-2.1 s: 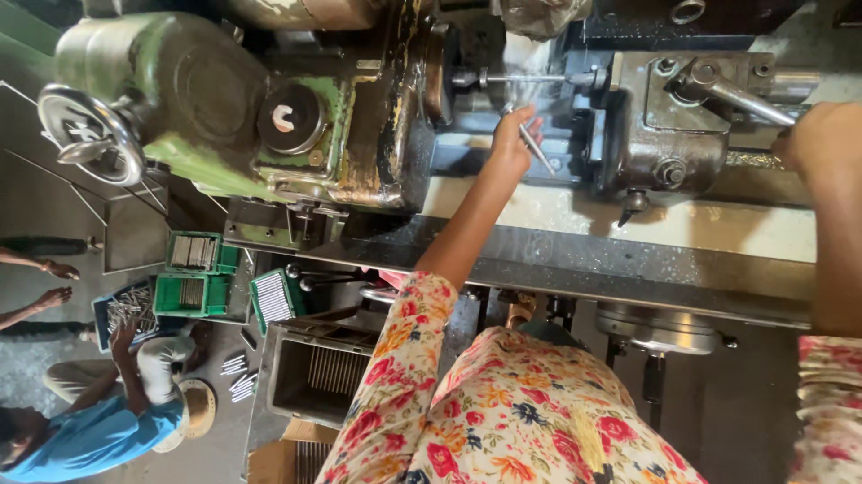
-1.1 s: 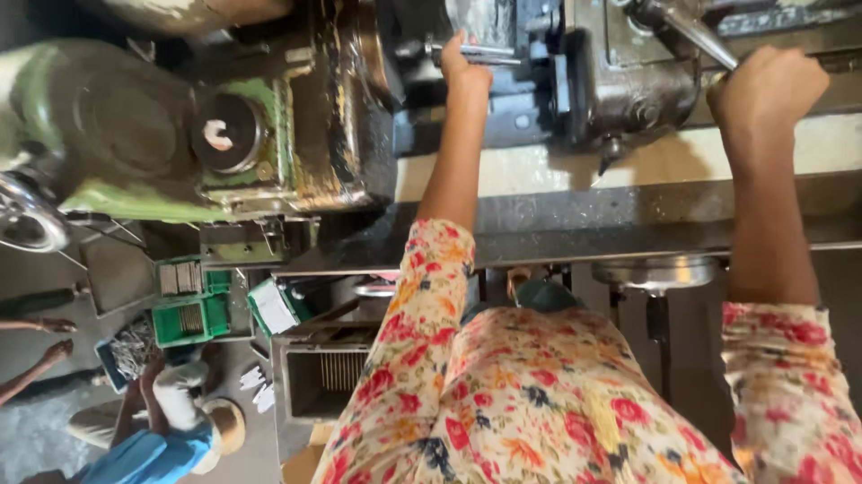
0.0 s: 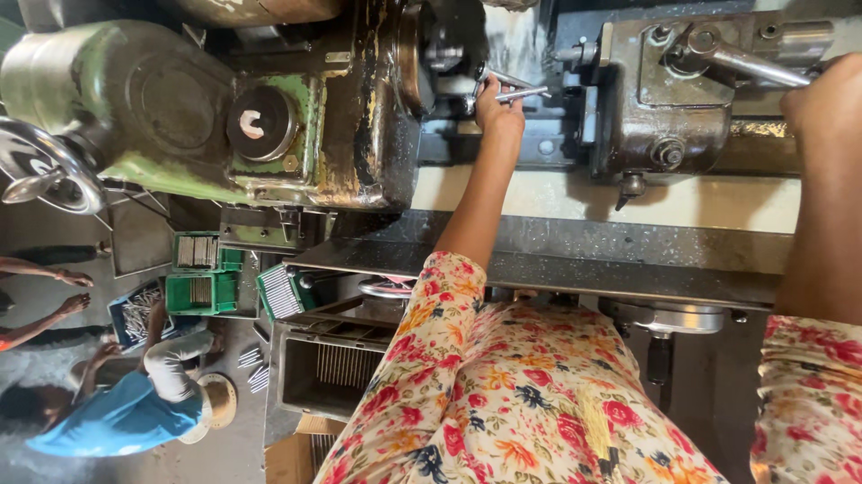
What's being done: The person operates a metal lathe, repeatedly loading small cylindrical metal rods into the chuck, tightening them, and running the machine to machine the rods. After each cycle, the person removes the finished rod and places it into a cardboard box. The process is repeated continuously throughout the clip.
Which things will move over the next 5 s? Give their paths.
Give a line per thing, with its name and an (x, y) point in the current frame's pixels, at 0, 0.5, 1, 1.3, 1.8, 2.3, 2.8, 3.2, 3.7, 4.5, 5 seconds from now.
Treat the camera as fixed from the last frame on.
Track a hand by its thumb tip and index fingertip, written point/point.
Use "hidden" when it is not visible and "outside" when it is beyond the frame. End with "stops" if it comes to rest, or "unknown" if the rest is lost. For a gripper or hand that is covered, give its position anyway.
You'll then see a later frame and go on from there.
small steel rod: (510, 79) (504, 74) (507, 64) (512, 58) (507, 57) (505, 59) (508, 60) (506, 60) (503, 60) hidden hidden
small steel rod: (516, 94) (500, 83) (509, 76) (508, 71) (507, 69) (506, 70) (507, 72) (504, 73) (505, 72) (396, 197) (366, 378)
chrome tailstock lever: (762, 69) (764, 69) (770, 67) (772, 67) (743, 87) (742, 89) (757, 75) (735, 94) (766, 81) hidden hidden
small metal drive clamp: (469, 105) (455, 97) (461, 97) (460, 95) (460, 96) (460, 96) (459, 98) (457, 99) (458, 97) (399, 187) (371, 370)
left hand: (484, 51)/(479, 54) (464, 42)/(466, 44) (465, 43)/(476, 45) (472, 47)/(473, 46) (475, 43)/(479, 44) (472, 44)/(478, 44) (471, 44)/(475, 44) (470, 47)/(473, 46) (474, 45)/(474, 43) (415, 201)/(393, 192) (373, 367)/(374, 378)
right hand: (788, 99)/(812, 79) (799, 104)/(817, 91) (792, 100)/(818, 77) (799, 85)/(823, 53) (783, 130)/(798, 129) (783, 134)/(796, 132) (801, 102)/(810, 90) (802, 129)/(805, 127) (801, 108)/(812, 95) (648, 259)/(657, 260) (542, 292)/(544, 290)

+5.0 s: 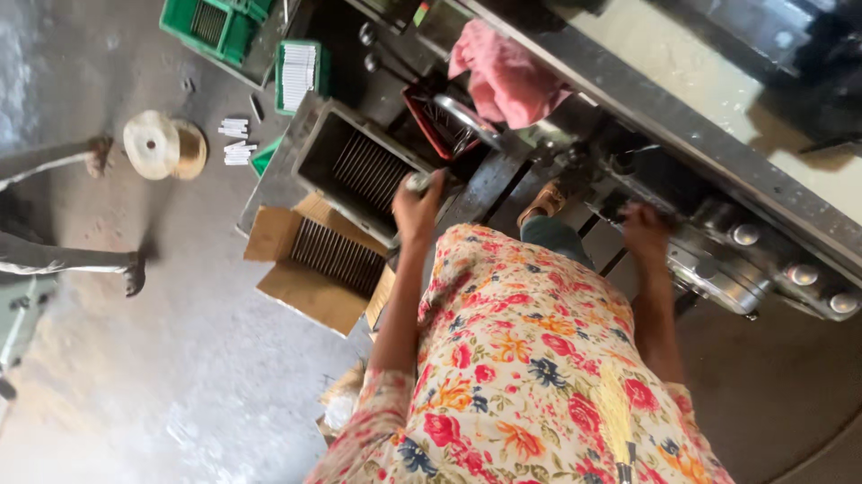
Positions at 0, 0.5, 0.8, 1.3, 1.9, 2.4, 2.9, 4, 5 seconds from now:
small steel rod: (419, 183) (494, 200) (454, 223) (428, 212) (440, 199) hidden hidden hidden hidden
small metal drive clamp: (422, 180) (500, 200) (490, 227) (467, 218) (582, 219) (601, 273) (618, 324) (583, 314) (392, 213)
small steel rod: hidden hidden hidden hidden hidden hidden hidden (361, 250) (386, 215)
left hand: (437, 175)/(429, 187) (524, 200)/(507, 196) (497, 222)/(481, 222) (459, 203)/(459, 211) (453, 202)/(443, 197) (391, 178)/(383, 167) unknown
right hand: (633, 196)/(630, 196) (544, 197)/(534, 209) (519, 210)/(514, 224) (489, 213)/(495, 228) (585, 222)/(594, 222) (630, 348)/(641, 344) (616, 326)/(629, 317) (587, 313)/(595, 310) (384, 223)/(391, 212)

